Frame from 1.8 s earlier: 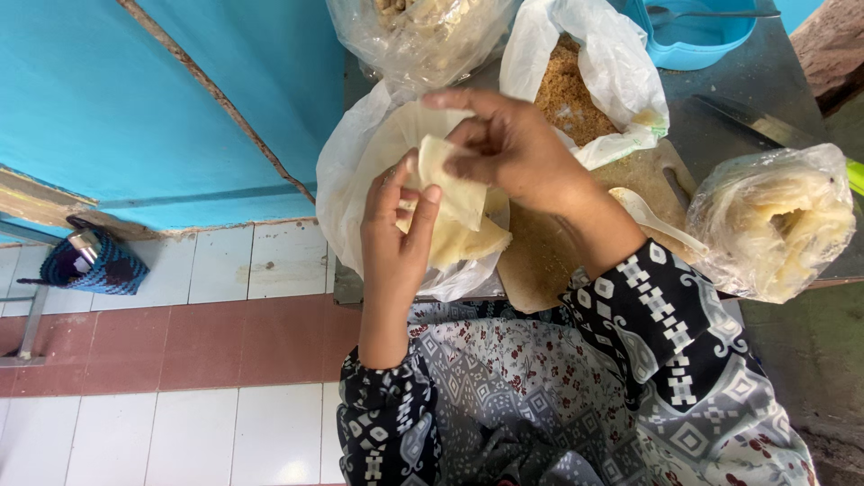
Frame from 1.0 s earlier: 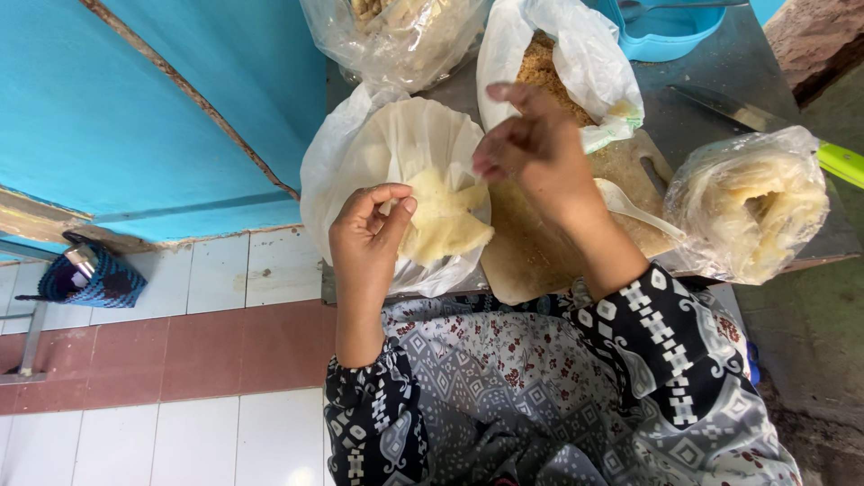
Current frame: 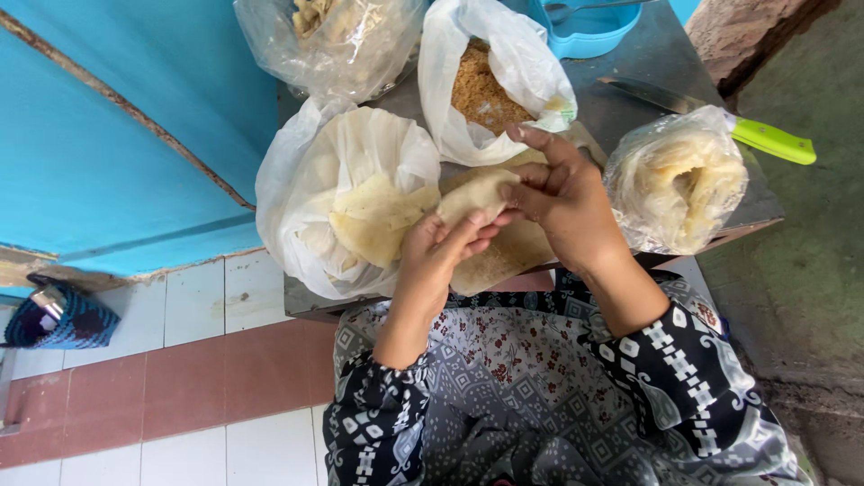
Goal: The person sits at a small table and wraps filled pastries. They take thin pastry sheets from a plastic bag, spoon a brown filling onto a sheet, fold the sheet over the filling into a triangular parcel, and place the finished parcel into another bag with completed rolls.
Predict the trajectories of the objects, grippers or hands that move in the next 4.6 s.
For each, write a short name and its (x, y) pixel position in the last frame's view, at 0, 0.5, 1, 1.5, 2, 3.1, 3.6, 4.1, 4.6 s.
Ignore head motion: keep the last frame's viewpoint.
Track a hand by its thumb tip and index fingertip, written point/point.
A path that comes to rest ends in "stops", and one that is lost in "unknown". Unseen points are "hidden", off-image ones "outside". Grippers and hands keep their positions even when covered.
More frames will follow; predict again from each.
white plastic spoon: (568, 193) (568, 193) (568, 193) (568, 193) (568, 193) (540, 99) (516, 109) (517, 238) (500, 264)
thin wedge-shaped pastry sheet: (475, 197) (522, 233) (494, 248) stops
left hand: (471, 209)/(480, 201) (504, 233)/(496, 222) (494, 234)/(487, 228) (487, 240)/(472, 229) (478, 237)/(470, 237) (470, 240)/(463, 239) (457, 247)/(449, 245) (453, 254)/(445, 253) (454, 251)/(452, 249)
right hand: (510, 184)/(515, 130) (662, 227)/(661, 188) (719, 209)/(688, 189) (538, 247)/(500, 215) (532, 248)/(499, 214) (575, 93)/(577, 61) (551, 90)/(553, 71) (560, 226)/(555, 194) (539, 312)/(508, 276)

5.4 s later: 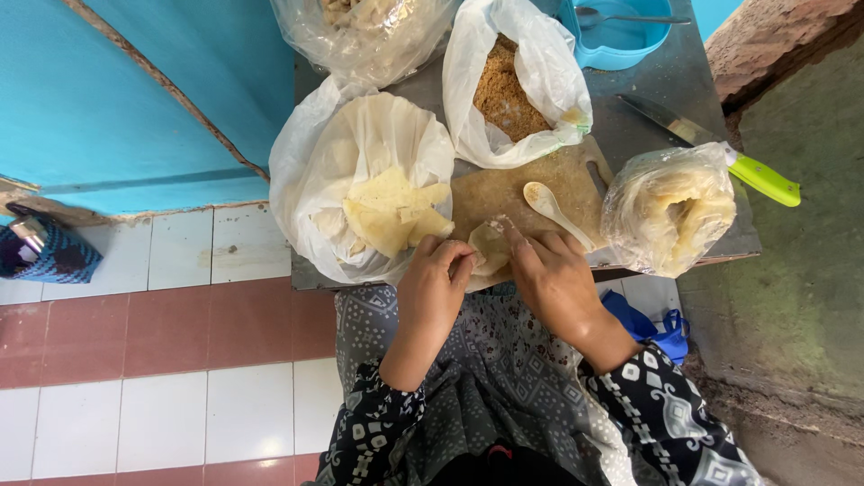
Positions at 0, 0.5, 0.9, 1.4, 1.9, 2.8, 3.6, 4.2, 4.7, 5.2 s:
thin wedge-shaped pastry sheet: (489, 248) (483, 249) (480, 257) (484, 244) (484, 238) (484, 238) (487, 225) hidden hidden hidden
left hand: (471, 255)/(467, 251) (471, 256)/(466, 249) (472, 260)/(472, 250) (477, 267)/(480, 254) (479, 249)/(471, 242) (472, 249)/(475, 233) (478, 241)/(479, 191) (349, 252)/(326, 219) (342, 238)/(333, 221) (362, 227)/(356, 207)
right hand: (517, 263)/(507, 224) (493, 256)/(498, 207) (502, 278)/(492, 237) (499, 257)/(521, 238) (492, 250)/(509, 229) (489, 253)/(500, 209) (494, 237)/(501, 194) (472, 149)/(483, 83) (390, 158)/(364, 78) (397, 193)/(403, 124)

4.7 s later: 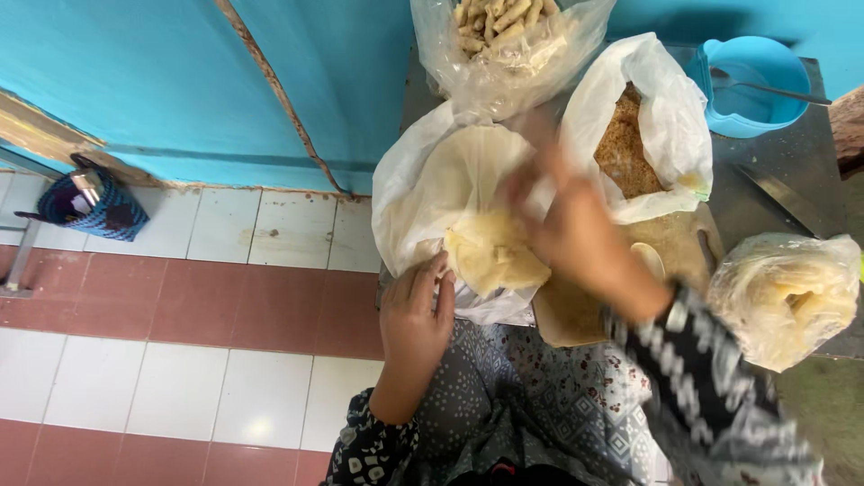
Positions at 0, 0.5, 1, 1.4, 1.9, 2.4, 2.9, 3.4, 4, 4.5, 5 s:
white plastic spoon: (653, 270) (653, 270) (653, 270) (653, 270) (653, 270) (653, 270) (653, 270) (653, 270) (658, 271) (671, 169) (646, 162)
thin wedge-shaped pastry sheet: hidden (485, 237) (520, 283) (587, 298) (618, 308) (596, 298) stops
left hand: (447, 273)/(443, 255) (478, 270)/(474, 248) (504, 267)/(524, 245) (596, 294)/(610, 267) (623, 301)/(627, 276) (599, 287)/(594, 258) (571, 295)/(569, 266) (575, 296)/(568, 278) stops
right hand: (519, 205)/(524, 126) (517, 240)/(536, 171) (576, 310)/(602, 244) (614, 314)/(641, 232) (665, 309)/(681, 246) (840, 341)/(842, 307) (839, 338)/(823, 320) (639, 327)/(620, 285) (712, 284)/(723, 226) (721, 191)/(780, 126) (695, 167)/(740, 118)

